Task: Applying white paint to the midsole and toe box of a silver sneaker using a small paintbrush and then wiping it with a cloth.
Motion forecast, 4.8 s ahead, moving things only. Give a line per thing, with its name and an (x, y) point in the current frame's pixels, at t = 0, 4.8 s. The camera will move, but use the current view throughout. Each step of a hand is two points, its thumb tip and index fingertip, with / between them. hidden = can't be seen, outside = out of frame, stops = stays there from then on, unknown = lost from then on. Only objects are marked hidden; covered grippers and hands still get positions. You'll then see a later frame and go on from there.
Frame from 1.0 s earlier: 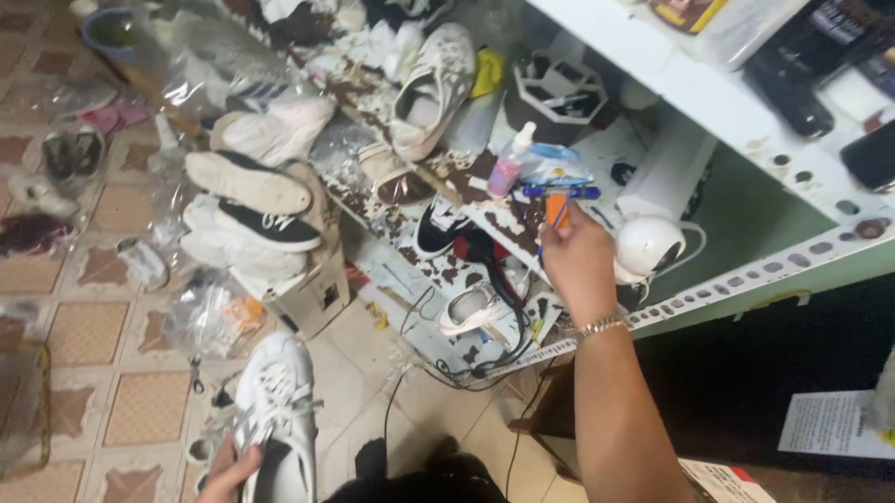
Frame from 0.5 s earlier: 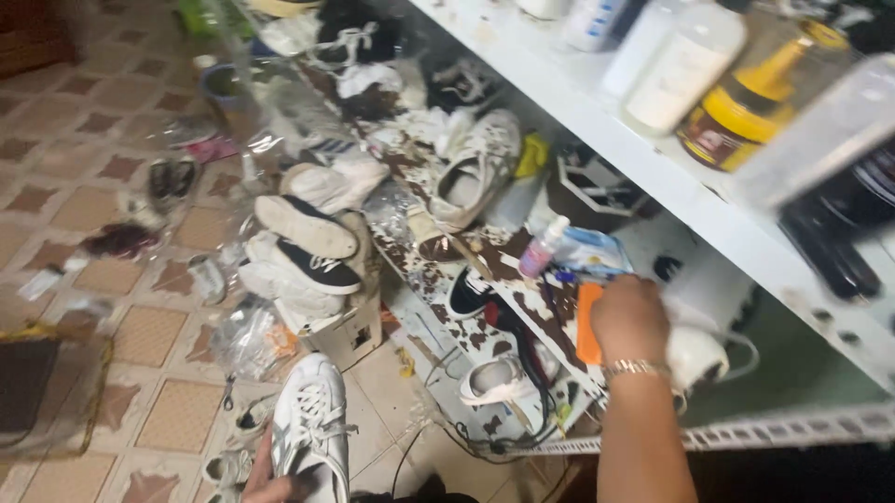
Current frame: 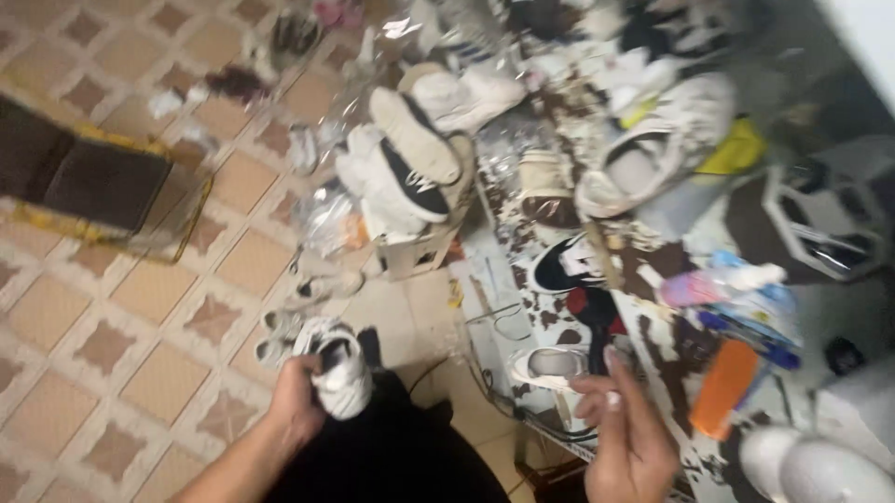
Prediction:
white sneaker with silver stripes: (336, 366) (249, 378)
left hand: (325, 366)/(334, 354) (248, 414)/(228, 385)
right hand: (622, 394)/(620, 355) (337, 265)/(344, 263)

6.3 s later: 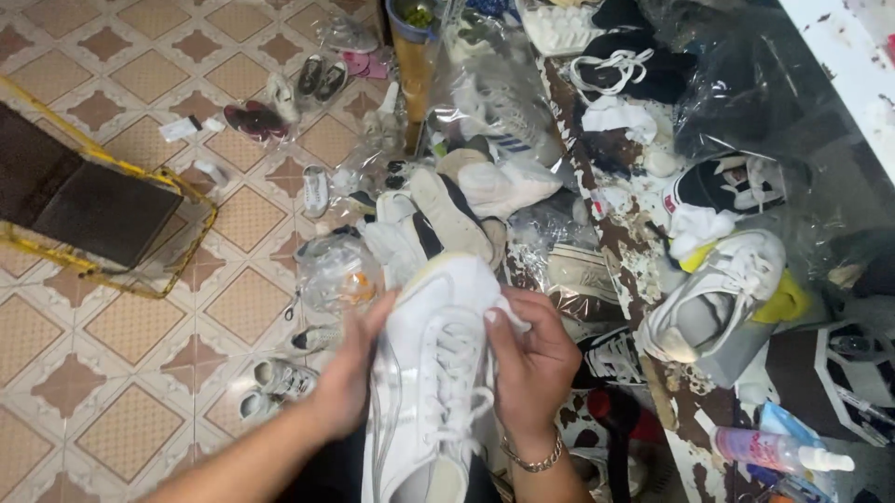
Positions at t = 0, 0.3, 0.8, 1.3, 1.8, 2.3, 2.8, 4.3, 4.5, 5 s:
white sneaker with silver stripes: (431, 380) (456, 396) (462, 385) (459, 391) (451, 382) (465, 382) (449, 389) (461, 389) (472, 383) (478, 396)
white wiping cloth: (508, 313) (538, 323) (534, 332) (530, 319) (532, 366) (538, 330) (507, 350) (505, 366) (535, 399) (497, 346)
left hand: (364, 331)/(411, 292) (388, 281)/(461, 278) (415, 292)/(473, 297) (419, 292)/(476, 304) (404, 289)/(460, 289) (420, 292)/(478, 302) (411, 298)/(468, 310) (415, 301)/(475, 315) (421, 303)/(482, 316) (453, 309)/(493, 314)
right hand: (501, 312)/(505, 299) (559, 306)/(566, 311) (537, 295)/(547, 288) (525, 311)/(514, 301) (539, 335)/(538, 334) (543, 300)/(549, 294) (499, 345)/(504, 342) (517, 355)/(518, 344) (545, 383)/(540, 372) (497, 340)/(491, 329)

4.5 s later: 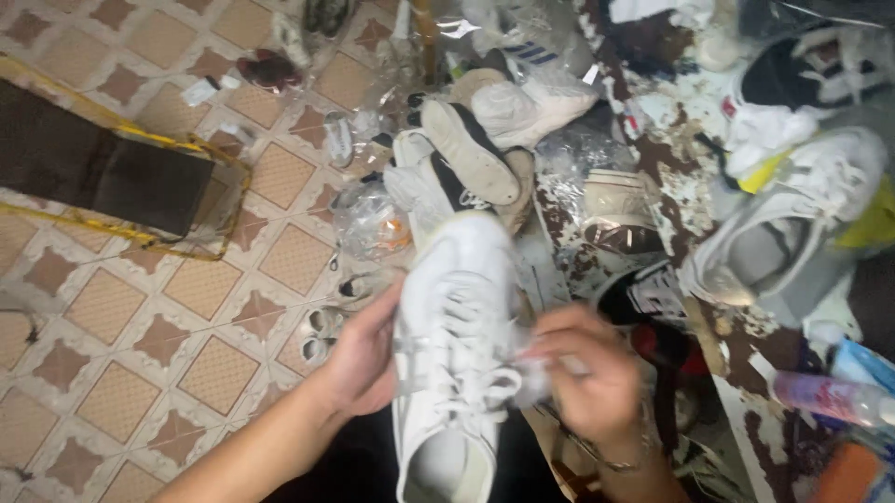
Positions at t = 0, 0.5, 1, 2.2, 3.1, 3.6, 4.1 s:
white sneaker with silver stripes: (454, 356) (460, 370) (458, 373) (470, 368) (562, 343) (688, 497) outside
white wiping cloth: (529, 372) (478, 317) (459, 319) hidden hidden hidden hidden
left hand: (398, 273)/(471, 282) (431, 278)/(485, 279) (444, 288)/(487, 270) (446, 293)/(491, 277) (549, 267)/(589, 302) (607, 396)/(607, 385) (489, 357)/(501, 346)
right hand: (542, 354)/(534, 342) (479, 310)/(470, 299) (467, 343)/(464, 329) (511, 314)/(492, 307) (528, 466)/(529, 391) outside outside

